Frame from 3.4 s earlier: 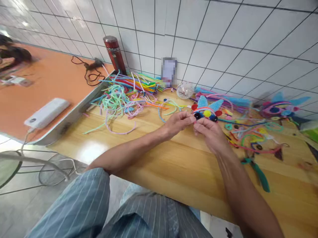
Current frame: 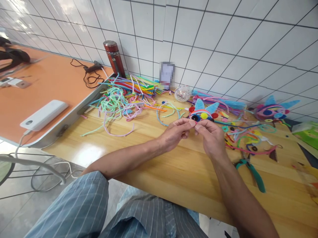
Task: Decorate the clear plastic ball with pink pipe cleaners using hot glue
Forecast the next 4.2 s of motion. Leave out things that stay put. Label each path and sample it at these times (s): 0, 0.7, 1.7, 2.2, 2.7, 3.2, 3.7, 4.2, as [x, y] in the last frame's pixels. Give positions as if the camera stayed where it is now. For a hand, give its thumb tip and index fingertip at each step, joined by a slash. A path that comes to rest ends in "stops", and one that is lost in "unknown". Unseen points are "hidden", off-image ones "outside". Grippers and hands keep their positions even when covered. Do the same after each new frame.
left hand: [198, 122]/[194, 126] [196, 121]/[191, 125] [196, 122]/[191, 127] [200, 124]/[193, 126] [197, 123]/[191, 125] [198, 126]/[194, 129] [192, 131]/[189, 134] [194, 129]/[191, 131]
right hand: [195, 125]/[195, 128] [193, 125]/[198, 119] [194, 125]/[193, 124] [196, 125]/[195, 122] [195, 125]/[195, 124] [198, 125]/[195, 122] [197, 128]/[190, 128] [198, 125]/[194, 124]

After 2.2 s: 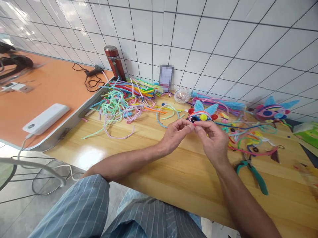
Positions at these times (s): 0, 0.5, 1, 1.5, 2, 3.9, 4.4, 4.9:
small pink pipe cleaner coil: [194, 126] [192, 126] [195, 126] [192, 131] [195, 128] [199, 148] [198, 143] [195, 132]
yellow hot glue gun: [313, 176] [313, 176] [313, 176] [313, 176] [313, 176] [313, 176] outside [308, 145]
left hand: [198, 126]/[192, 127] [195, 125]/[190, 127] [197, 128]/[193, 131] [191, 133]/[188, 136] [193, 131]/[191, 132] [205, 153]/[197, 149] [202, 144]/[194, 144] [199, 136]/[192, 133]
right hand: [195, 126]/[194, 124] [193, 126]/[194, 125] [197, 127]/[194, 124] [196, 130]/[189, 130] [197, 127]/[194, 125] outside [300, 173]/outside [277, 145]/[281, 148]

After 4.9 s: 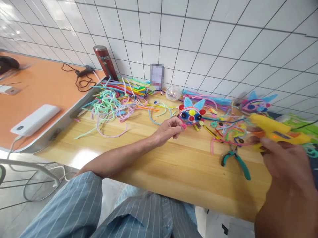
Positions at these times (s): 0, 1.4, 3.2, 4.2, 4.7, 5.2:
small pink pipe cleaner coil: [183, 126] [190, 114] [190, 114] [188, 113] stops
yellow hot glue gun: [276, 130] [228, 115] [224, 115] [224, 116] [316, 148] [306, 151]
left hand: [186, 129]/[181, 127] [193, 114]/[187, 117] [193, 114]/[186, 118] [194, 112]/[186, 115] [193, 113]/[183, 113] [194, 112]/[183, 110]
right hand: [252, 133]/[257, 135] [217, 122]/[218, 127] [212, 122]/[229, 135] [214, 125]/[220, 133] [296, 150]/[295, 154] unknown

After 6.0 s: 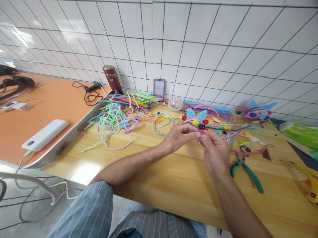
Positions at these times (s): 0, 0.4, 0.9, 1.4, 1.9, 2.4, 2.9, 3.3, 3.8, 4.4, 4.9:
small pink pipe cleaner coil: [202, 133] [193, 122] [188, 110] [190, 110] [194, 107] [189, 109] [207, 124] [220, 152] [225, 164] [212, 168] [194, 161]
yellow hot glue gun: [307, 177] [307, 177] [307, 177] [307, 177] [307, 177] [307, 177] [307, 177] [307, 177] [307, 177] [307, 177] [280, 169]
left hand: [206, 135]/[200, 135] [196, 120]/[189, 124] [192, 109]/[183, 114] [195, 109]/[186, 113] [196, 107]/[189, 111] [194, 108]/[184, 113] [208, 125]/[201, 127] [224, 152]/[213, 152] [230, 167]/[219, 165] [210, 167]/[210, 168] [192, 161]/[189, 162]
right hand: [202, 134]/[201, 135] [199, 130]/[200, 129] [208, 121]/[209, 121] [206, 122]/[207, 121] [219, 122]/[221, 122] [214, 131]/[214, 131] [243, 136]/[243, 136] [270, 174]/[271, 176] [224, 170]/[222, 168] [283, 187]/[288, 190] unknown

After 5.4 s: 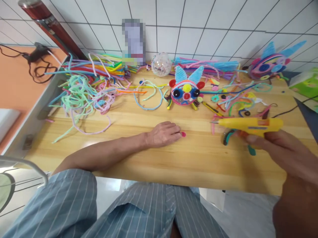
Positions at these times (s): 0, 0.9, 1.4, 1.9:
small pink pipe cleaner coil: [183, 134] [183, 131] [184, 131] [184, 127]
yellow hot glue gun: [250, 126] [219, 128] stops
left hand: [181, 135]/[176, 138] [180, 133]/[179, 135] [180, 133]/[179, 134] [179, 129]/[178, 130]
right hand: [242, 135]/[241, 135] [214, 133]/[228, 143] [214, 133]/[229, 142] [213, 129]/[217, 133]

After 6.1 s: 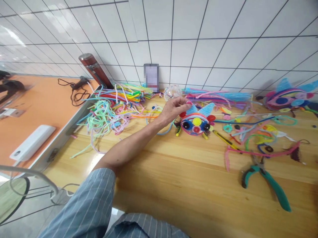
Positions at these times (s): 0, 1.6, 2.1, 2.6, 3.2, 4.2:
left hand: [195, 105]/[189, 106] [193, 104]/[187, 107] [190, 107]/[187, 109] [189, 108]/[186, 110] [185, 129]/[184, 113] [190, 130]/[185, 116]

